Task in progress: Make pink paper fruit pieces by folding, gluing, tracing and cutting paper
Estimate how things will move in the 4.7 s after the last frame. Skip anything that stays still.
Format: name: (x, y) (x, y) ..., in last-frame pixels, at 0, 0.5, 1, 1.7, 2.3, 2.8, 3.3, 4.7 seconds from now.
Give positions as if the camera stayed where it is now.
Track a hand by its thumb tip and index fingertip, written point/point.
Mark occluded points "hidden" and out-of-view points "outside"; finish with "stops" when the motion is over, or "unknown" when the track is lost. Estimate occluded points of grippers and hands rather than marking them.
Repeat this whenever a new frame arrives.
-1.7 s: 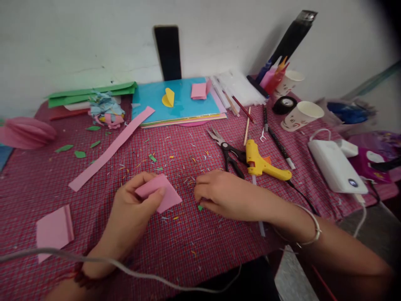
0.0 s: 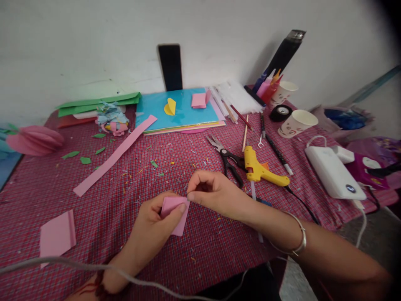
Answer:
yellow hot glue gun: (258, 169) (258, 169) (258, 169) (258, 169) (257, 166) (256, 167) (253, 202) (232, 212)
small green paper stem: (187, 198) (188, 202) (188, 202) (187, 202) (177, 195) (180, 192) (179, 187) (179, 187)
left hand: (185, 204)/(184, 210) (189, 205)/(188, 211) (189, 206)/(184, 217) (185, 205)/(183, 218) (185, 200)/(177, 203) (183, 199)/(184, 203) (182, 198)/(184, 198) (180, 199)/(175, 204)
right hand: (187, 197)/(192, 197) (187, 197)/(191, 197) (187, 201)/(190, 202) (187, 195)/(194, 204) (257, 167)/(249, 161) (256, 176)/(254, 165) (268, 218)/(237, 217) (231, 228)/(221, 226)

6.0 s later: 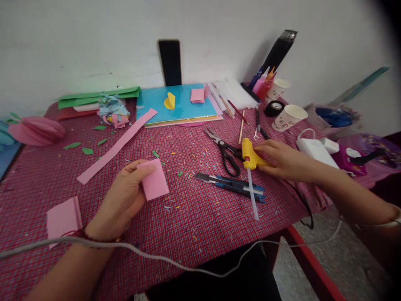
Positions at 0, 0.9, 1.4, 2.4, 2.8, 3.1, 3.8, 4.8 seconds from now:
folded pink paper stack: (154, 180) (154, 180) (162, 189) (164, 198) (165, 198) (165, 199) stops
left hand: (160, 166)/(154, 165) (159, 168)/(155, 168) (170, 175)/(168, 172) (178, 183)/(176, 182) (180, 184)/(176, 185) (180, 184)/(177, 186) (179, 180)/(175, 186) (179, 182)/(177, 189)
right hand: (258, 164)/(251, 155) (181, 172)/(179, 175) (173, 171)/(177, 172) (182, 176)/(183, 176) (185, 177)/(183, 177) (184, 177)/(183, 177) (184, 178)/(184, 178) (183, 187)/(185, 187)

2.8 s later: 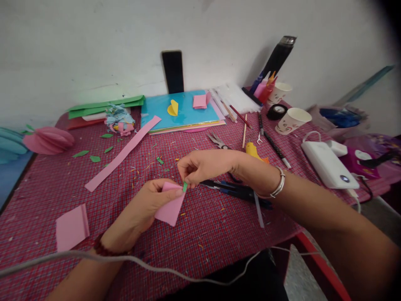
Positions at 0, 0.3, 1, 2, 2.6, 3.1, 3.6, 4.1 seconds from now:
folded pink paper stack: (170, 205) (170, 206) (170, 206) (171, 208) (172, 209) (173, 208) (173, 199) (163, 187)
small green paper stem: (185, 187) (185, 187) (185, 187) hidden hidden hidden (180, 180) (163, 163)
left hand: (185, 190)/(181, 192) (185, 190)/(182, 192) (184, 187)/(180, 193) (184, 189)/(182, 196) (183, 190)/(182, 197) (183, 197)/(180, 198) (178, 190)/(175, 189) (165, 174)/(164, 174)
right hand: (189, 183)/(188, 184) (188, 184)/(188, 184) (188, 185)/(188, 184) (188, 193)/(190, 193) (190, 192)/(192, 194) (188, 193)/(190, 193) (182, 173)/(187, 175) (170, 192)/(178, 189)

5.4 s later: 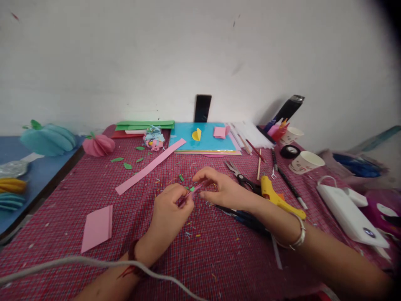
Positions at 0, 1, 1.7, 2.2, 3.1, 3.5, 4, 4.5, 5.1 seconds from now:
folded pink paper stack: (189, 195) (240, 275) (197, 207) (203, 212) (183, 220) (155, 235) (144, 227) (146, 227) (159, 217)
small green paper stem: (192, 190) (256, 274) (198, 186) (205, 193) (181, 200) (158, 210) (148, 204) (150, 202) (157, 194)
small green paper scrap: (182, 178) (182, 178) (207, 169) (210, 197) hidden hidden (112, 166) stops
green paper leaf: (140, 160) (140, 160) (140, 160) (140, 160) (140, 160) (140, 160) (140, 160) (140, 163) (201, 183)
left hand: (188, 195)/(187, 204) (238, 283)/(233, 287) (198, 200)/(191, 204) (205, 204)/(206, 206) (186, 209)/(180, 215) (158, 227)/(155, 226) (145, 219)/(144, 220) (148, 213)/(146, 216) (161, 203)/(155, 212)
right hand: (202, 194)/(194, 184) (191, 174)/(186, 174) (208, 169)/(211, 169) (215, 201)/(215, 202) (196, 173)/(193, 172) (140, 158)/(136, 159) (125, 151)/(120, 153) (143, 160)/(140, 162) (201, 188)/(207, 187)

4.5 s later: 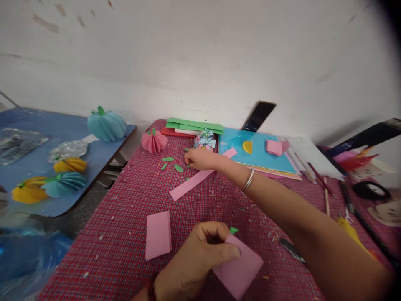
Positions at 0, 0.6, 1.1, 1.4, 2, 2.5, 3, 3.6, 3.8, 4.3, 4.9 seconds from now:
folded pink paper stack: (238, 267) (239, 250) (352, 292) (339, 276) (282, 246) (288, 254) (293, 261) (298, 269) stops
yellow hot glue gun: (350, 231) (350, 231) (350, 231) (350, 231) (355, 244) (340, 240) (361, 297) (343, 286) (342, 286) (341, 286) (347, 286)
small green paper stem: (233, 231) (235, 220) (343, 249) (330, 241) (277, 218) (282, 225) (283, 227) (289, 233) stops
green paper leaf: (189, 166) (290, 219) (331, 245) (315, 236) (272, 219) stops
left hand: (239, 249)/(229, 247) (242, 234)/(232, 240) (358, 274)/(347, 277) (344, 257)/(330, 263) (288, 233)/(277, 229) (290, 240)/(288, 244) (295, 244)/(287, 247) (299, 248)/(293, 257) (299, 248)/(294, 260) stops
right hand: (193, 164)/(191, 166) (316, 238)/(317, 236) outside/(398, 280) (383, 264)/(383, 266) (396, 266)/(379, 255) (361, 259)/(358, 249) outside (350, 300)/(361, 300) (347, 297)/(356, 298) (342, 296)/(351, 296) (342, 292)/(352, 293)

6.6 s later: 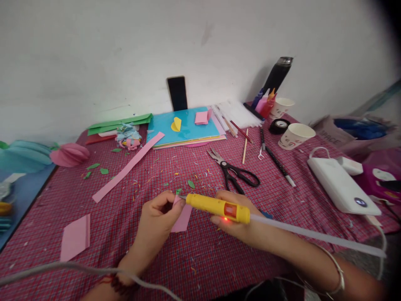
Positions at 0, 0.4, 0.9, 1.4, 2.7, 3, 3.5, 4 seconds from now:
folded pink paper stack: (182, 215) (182, 213) (166, 194) (165, 206) (160, 212) (158, 216) (160, 217) (161, 218)
yellow hot glue gun: (221, 209) (244, 192) (266, 181) (249, 189) stops
small green paper stem: (179, 191) (177, 188) (152, 178) (160, 187) (164, 187) (160, 188) (161, 190) (162, 192)
green paper leaf: (191, 184) (191, 184) (191, 184) (191, 184) hidden (160, 212) (158, 194) (160, 191)
left hand: (183, 201)/(181, 211) (185, 199)/(182, 201) (165, 188)/(162, 187) (159, 203)/(161, 193) (149, 206)/(144, 209) (162, 205)/(161, 199) (163, 208)/(164, 197) (163, 208)/(164, 199)
right hand: (212, 217)/(221, 215) (227, 199)/(230, 197) (270, 189)/(266, 183) (211, 181)/(208, 184) (171, 207)/(172, 213) (165, 210)/(168, 213) (159, 195)/(166, 194) (158, 195)/(165, 192)

